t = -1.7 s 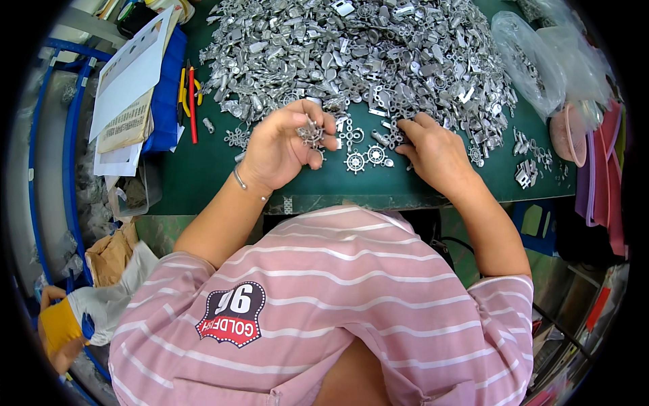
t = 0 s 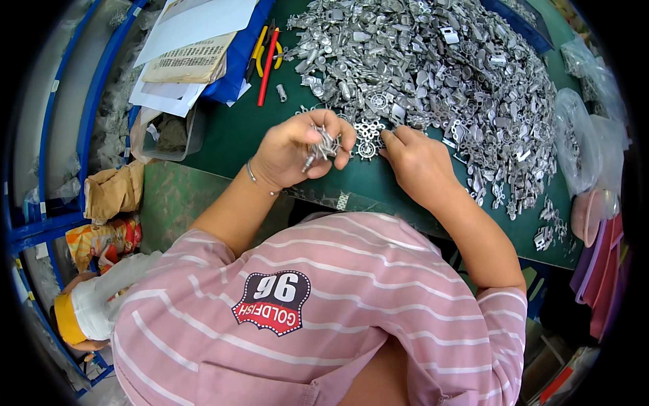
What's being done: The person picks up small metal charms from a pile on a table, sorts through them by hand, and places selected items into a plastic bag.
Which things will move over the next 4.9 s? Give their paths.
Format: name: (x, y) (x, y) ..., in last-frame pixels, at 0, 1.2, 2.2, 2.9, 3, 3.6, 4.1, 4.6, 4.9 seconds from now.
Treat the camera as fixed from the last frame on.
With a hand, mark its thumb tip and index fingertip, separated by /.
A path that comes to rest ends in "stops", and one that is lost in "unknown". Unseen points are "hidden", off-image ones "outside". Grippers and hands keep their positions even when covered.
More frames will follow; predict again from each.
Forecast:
bunch of silver ship-wheel charms: (322, 147) (293, 124) (292, 110) (309, 99) (298, 89) (303, 95) (307, 100) (326, 101) (334, 91)
small bunch of silver ship-wheel charms: hidden hidden (446, 119) (442, 112) (441, 112) (467, 131) (489, 149) (485, 133) (482, 124)
left hand: (325, 125)/(339, 140) (315, 115)/(317, 106) (322, 118)/(315, 112) (323, 100)/(317, 97) (319, 94)/(314, 87) (332, 133)/(333, 118) (335, 103)/(327, 99) (318, 75)/(332, 65) (323, 72)/(336, 57)
right hand: (388, 151)/(390, 141) (363, 138)/(369, 135) (446, 92)/(437, 86) (396, 93)/(400, 93) (429, 88)/(420, 88) (430, 126)/(433, 119) (497, 124)/(489, 110) (450, 113)/(456, 111) (481, 105)/(485, 102)

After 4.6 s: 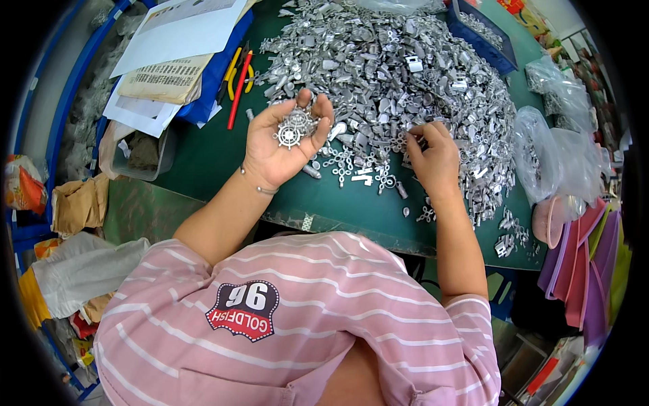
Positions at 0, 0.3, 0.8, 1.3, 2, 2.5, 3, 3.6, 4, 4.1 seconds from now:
bunch of silver ship-wheel charms: (294, 129) (302, 119) (382, 141) (363, 111) (356, 122) (350, 121) (301, 115) (270, 121) (230, 136) (229, 143)
small bunch of silver ship-wheel charms: (442, 155) (440, 147) (409, 150) (438, 140) (413, 89) hidden hidden hidden hidden hidden
left hand: (287, 103)/(302, 94) (292, 101)/(306, 87) (397, 129)/(394, 129) (380, 122)/(372, 97) (352, 84)/(384, 98) (335, 87)/(358, 91) (281, 83)/(298, 84) (252, 90)/(271, 89) (210, 110)/(227, 107) (210, 118)/(228, 114)
right hand: (409, 137)/(415, 135) (439, 129)/(443, 126) (409, 136)/(405, 125) (450, 113)/(441, 108) (393, 87)/(406, 72) (393, 89)/(398, 67) (328, 39)/(328, 18) (328, 37)/(338, 21) (345, 30)/(345, 12) (348, 28)/(343, 13)

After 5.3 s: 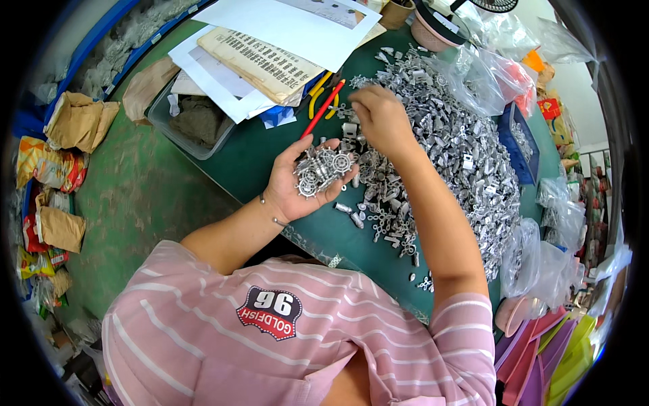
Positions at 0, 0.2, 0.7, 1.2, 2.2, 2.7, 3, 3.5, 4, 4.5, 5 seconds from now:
bunch of silver ship-wheel charms: (322, 170) (316, 171) (330, 168) (349, 187) (384, 201) (378, 196) (365, 190) (356, 192) (363, 193) (359, 192) (355, 189)
left hand: (305, 136)/(331, 140) (301, 138)/(327, 142) (314, 134)/(344, 133) (343, 150)/(374, 155) (389, 169)/(409, 175) (379, 163)/(403, 171) (365, 159)/(388, 164) (355, 157)/(380, 161) (362, 159)/(386, 162) (358, 159)/(381, 163) (355, 154)/(380, 159)
right hand: (357, 106)/(355, 101) (354, 94)/(348, 87) (409, 123)/(407, 111) (373, 190)/(377, 167) (459, 203)/(466, 204) (456, 178)/(458, 178) (486, 189)/(479, 184) (458, 181)/(464, 178) (441, 187)/(448, 183) (463, 177)/(463, 170) (451, 175)/(456, 173)

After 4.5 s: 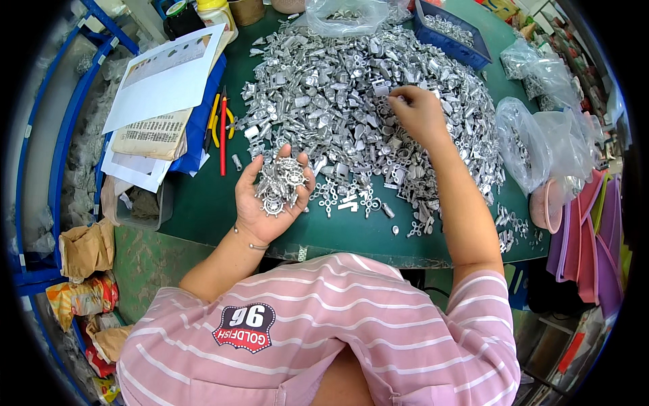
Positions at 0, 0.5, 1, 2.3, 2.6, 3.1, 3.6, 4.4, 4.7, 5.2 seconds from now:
bunch of silver ship-wheel charms: (280, 183) (273, 183) (272, 187) hidden (256, 196) (258, 197) (265, 193) (261, 194) stops
right hand: (394, 103)/(394, 96) (381, 108)/(386, 103) (367, 202)/(383, 192) (326, 195)/(333, 183) (340, 192)/(343, 180) (348, 163)/(353, 155) (361, 156)/(374, 156) (328, 194)/(339, 184) (343, 185)/(350, 183) (331, 185)/(339, 181)

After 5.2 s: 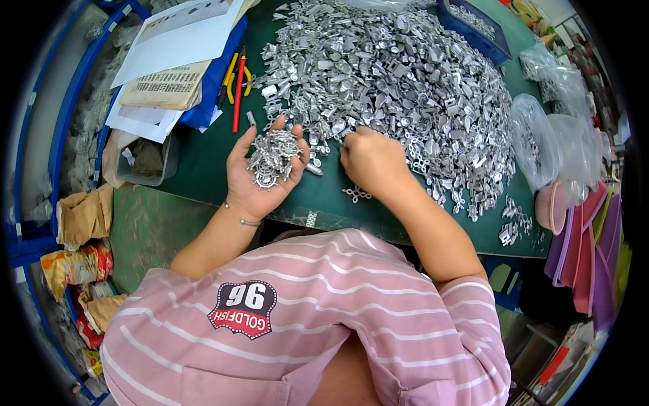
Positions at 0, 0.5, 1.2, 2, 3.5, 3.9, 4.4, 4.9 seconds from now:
bunch of silver ship-wheel charms: (273, 156) (278, 154) (276, 151) (260, 151) (254, 128) (266, 122) (287, 110) (307, 105)
silver cross-shaped loop charm: (356, 193) (352, 193) (332, 193) hidden hidden hidden hidden hidden
left hand: (253, 128)/(281, 116) (259, 125)/(287, 113) (256, 122)/(284, 112) (240, 124)/(266, 110) (233, 105)/(252, 92) (249, 98)/(268, 88) (268, 84)/(288, 75) (289, 79)/(310, 73)
right hand: (346, 152)/(354, 149) (353, 182)/(356, 176) (353, 201)/(358, 197) (340, 205)/(337, 186) (312, 155)/(308, 149) (543, 5)/outside unknown

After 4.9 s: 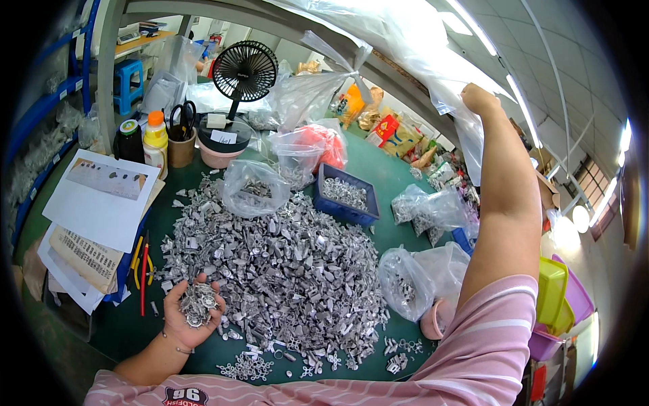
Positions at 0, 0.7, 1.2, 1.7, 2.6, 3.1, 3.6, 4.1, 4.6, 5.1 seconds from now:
bunch of silver ship-wheel charms: (198, 303) (202, 308) (204, 311) (208, 313) (216, 325) (203, 327) (196, 324) (192, 336) (196, 346) (200, 345)
empty clear plastic bag: hidden hidden hidden (487, 102) (292, 287) (273, 321) (273, 321) (264, 313) (325, 262) (312, 287)
left hand: (183, 280)/(199, 276) (188, 285)/(204, 281) (192, 288)/(207, 284) (195, 291)/(211, 288) (204, 301)/(221, 298) (188, 304)/(205, 300) (183, 303)/(202, 296) (178, 312)/(197, 305) (182, 322)/(202, 316) (187, 322)/(207, 316)
right hand: (458, 93)/(467, 93) (472, 94)/(477, 97) (489, 88)/(488, 92) (504, 79)/(502, 79) (319, 320)/(308, 293) (450, 64)/(449, 55) (471, 87)/(463, 57) (286, 367)/(278, 339) (377, 283)/(378, 274) (325, 301)/(330, 290)

